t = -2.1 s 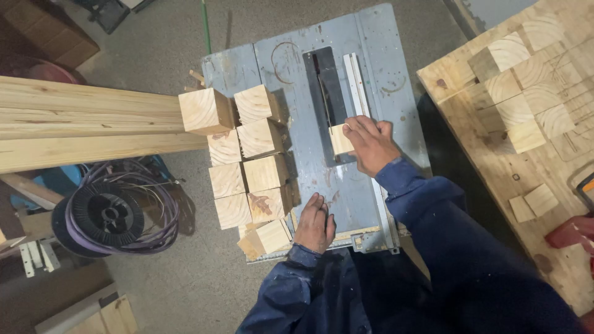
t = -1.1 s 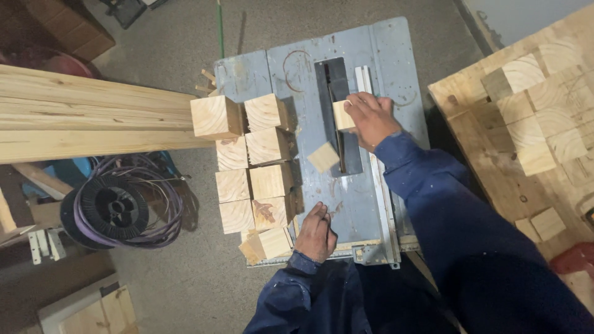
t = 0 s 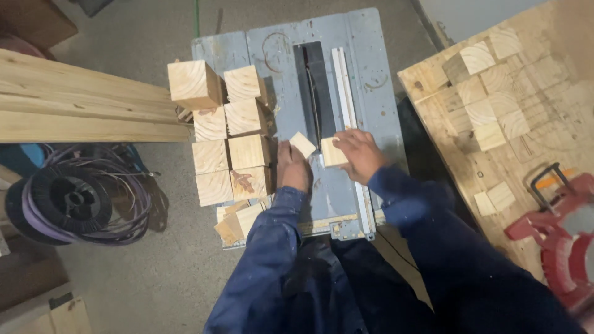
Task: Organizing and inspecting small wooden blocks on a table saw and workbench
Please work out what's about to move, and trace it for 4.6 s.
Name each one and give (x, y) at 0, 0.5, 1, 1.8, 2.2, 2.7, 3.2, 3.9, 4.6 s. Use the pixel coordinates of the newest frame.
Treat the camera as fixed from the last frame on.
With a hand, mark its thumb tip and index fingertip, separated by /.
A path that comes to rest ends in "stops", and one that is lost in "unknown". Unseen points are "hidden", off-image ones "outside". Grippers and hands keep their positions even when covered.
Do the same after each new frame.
pale wooden cube: (335, 151) (328, 201) (322, 192) (310, 158) (306, 163) (305, 160) (308, 157) (310, 157) (309, 146)
thin square wood slice: (303, 145) (270, 219) (267, 211) hidden hidden hidden hidden hidden hidden
left hand: (299, 160)/(288, 147) (273, 235)/(266, 216) (325, 213)/(313, 174) (300, 171)/(304, 145) (307, 179)/(298, 149) (293, 162)/(296, 146) (296, 174)/(296, 146) (297, 174)/(300, 146) (295, 162)/(297, 134)
right hand: (339, 168)/(334, 145) (340, 212)/(331, 189) (329, 204)/(326, 196) (305, 194)/(310, 174) (310, 198)/(315, 181) (307, 186)/(310, 173) (305, 184)/(309, 172) (305, 184)/(310, 174) (301, 168)/(309, 158)

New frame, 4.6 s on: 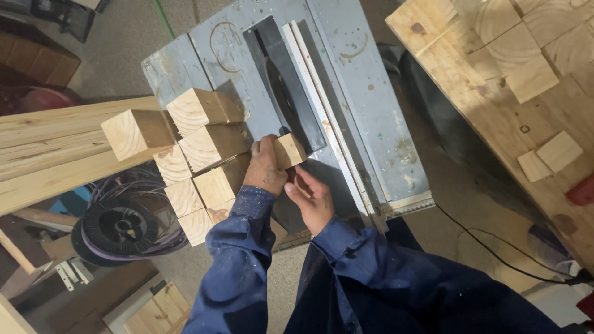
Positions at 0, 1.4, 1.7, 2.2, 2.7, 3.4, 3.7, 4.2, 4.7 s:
pale wooden cube: (289, 151) (290, 153) (306, 183) (314, 237) (311, 220) (294, 166) (294, 163) (291, 155) (285, 141)
left hand: (280, 172)/(275, 138) (288, 173)/(278, 137) (302, 205)/(297, 168) (298, 258)/(301, 216) (305, 245)/(294, 209) (284, 182)/(283, 151) (285, 181)/(283, 150) (282, 172)/(279, 141) (279, 159)/(271, 129)
right hand: (280, 186)/(292, 165) (274, 219)/(292, 180) (297, 250)/(308, 208) (313, 273)/(335, 207) (312, 238)/(312, 218) (289, 203)/(294, 181) (290, 203)/(297, 179) (285, 195)/(291, 172) (279, 182)/(287, 161)

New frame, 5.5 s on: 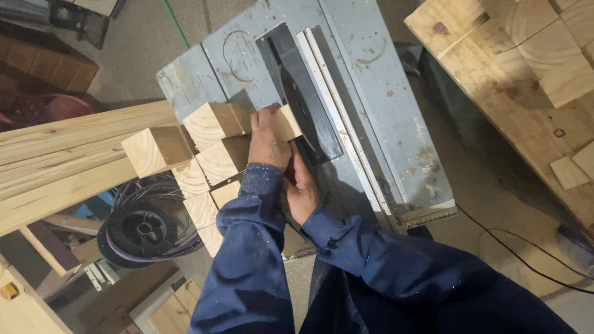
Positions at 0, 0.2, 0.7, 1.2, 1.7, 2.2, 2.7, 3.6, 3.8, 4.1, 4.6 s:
pale wooden cube: (286, 122) (288, 125) (321, 181) (357, 296) (401, 332) (583, 124) outside outside stops
pale wooden cube: (155, 150) (155, 150) (155, 150) (155, 150) (155, 150) (155, 150) (155, 150) (155, 150) (157, 149) (261, 224) (337, 218)
left hand: (283, 138)/(274, 108) (286, 144)/(278, 113) (319, 201)/(310, 168) (352, 316)/(341, 286) outside/(378, 290) (484, 246)/(562, 230) (404, 267)/(392, 232) (213, 219)/(164, 228) (178, 151)/(116, 157) (270, 255)/(224, 221) (348, 239)/(309, 214)
right hand: (274, 173)/(287, 140) (275, 179)/(288, 145) (307, 236)/(319, 198) (359, 305)/(367, 249) outside/(414, 280) (555, 150)/outside outside (396, 241)/(398, 210) (384, 269)/(381, 255) (360, 300)/(371, 252) (352, 235)/(339, 209)

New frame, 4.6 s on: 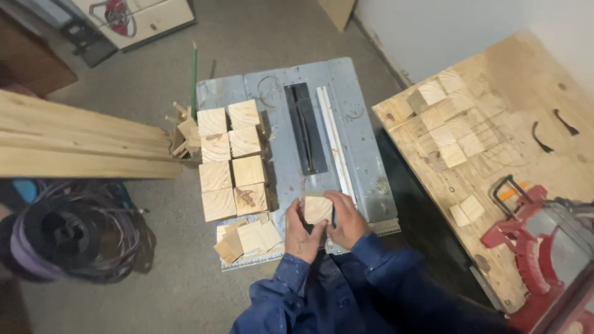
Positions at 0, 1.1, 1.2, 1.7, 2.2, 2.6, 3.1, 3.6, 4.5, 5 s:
pale wooden cube: (317, 210) (327, 183) (324, 180) (323, 177) (322, 172) (320, 166) (319, 159) (318, 153) (314, 134) (313, 133)
thin square wood slice: hidden hidden hidden hidden hidden hidden hidden hidden (304, 135) (312, 224)
left hand: (326, 223)/(298, 200) (310, 211)/(299, 192) (303, 210)/(296, 196) (303, 210)/(301, 201) (305, 210)/(304, 202) (304, 211)/(303, 210) (304, 213)/(303, 214) stops
right hand: (328, 224)/(325, 195) (324, 194)/(323, 170) (323, 192)/(322, 169) (329, 187)/(326, 170) (324, 180)/(323, 162) (323, 175)/(322, 158) (321, 169)/(322, 153) (321, 163)/(320, 146) (316, 146)/(314, 127) (317, 146)/(314, 127)

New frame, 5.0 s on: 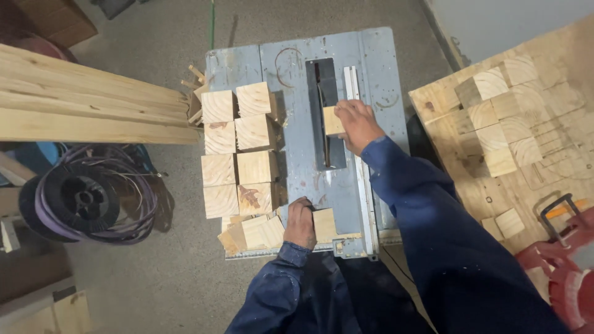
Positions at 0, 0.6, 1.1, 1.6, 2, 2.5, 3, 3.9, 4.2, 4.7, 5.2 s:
pale wooden cube: (335, 120) (345, 191) (332, 199) (338, 179) (340, 178) (339, 173) (337, 164) (335, 150) (334, 145) (334, 132) (332, 111)
thin square wood slice: (323, 225) (333, 230) (243, 227) (262, 231) stops
left hand: (311, 212)/(311, 214) (327, 224)/(332, 220) (256, 233)/(256, 222) (282, 240)/(284, 229) (322, 236)/(322, 213) stops
right hand: (338, 136)/(336, 114) (345, 205)/(344, 183) (336, 215)/(332, 188) (346, 195)/(339, 170) (343, 191)/(341, 171) (344, 185)/(340, 167) (344, 176)/(339, 158) (345, 161)/(338, 145) (343, 157)/(338, 140) (339, 145)/(335, 126) (337, 127)/(333, 106)

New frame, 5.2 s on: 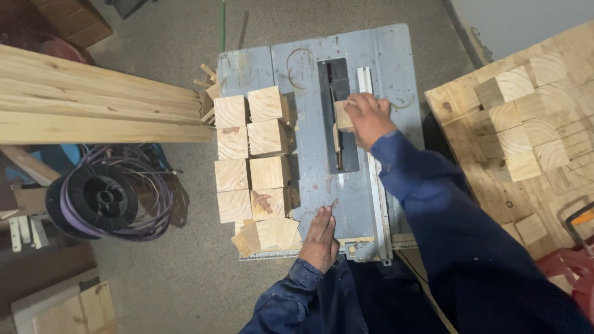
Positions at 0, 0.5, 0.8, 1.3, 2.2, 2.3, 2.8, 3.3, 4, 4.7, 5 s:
pale wooden cube: (346, 114) (350, 153) (351, 158) (359, 210) (381, 220) (382, 219) (356, 223) (331, 205) (332, 179) (331, 176) (331, 172)
thin square wood slice: (336, 137) (336, 137) (336, 137) (336, 137) (324, 224) (310, 228) (291, 227) (291, 227) hidden hidden hidden
left hand: (333, 237)/(334, 216) (332, 237)/(333, 217) (331, 236)/(334, 217) (323, 214)/(323, 195) (320, 235)/(315, 222) (309, 239)/(300, 230) (358, 243)/(337, 209) (334, 222)/(334, 187) (324, 197)/(323, 167) (322, 190)/(322, 162) (320, 187)/(322, 159)
right hand: (351, 130)/(347, 108) (354, 168)/(351, 147) (356, 174)/(352, 155) (361, 226)/(357, 205) (396, 229)/(389, 208) (397, 230)/(391, 206) (360, 242)/(369, 223) (337, 227)/(346, 207) (321, 223)/(332, 196) (316, 220)/(331, 190) (317, 216)/(330, 188)

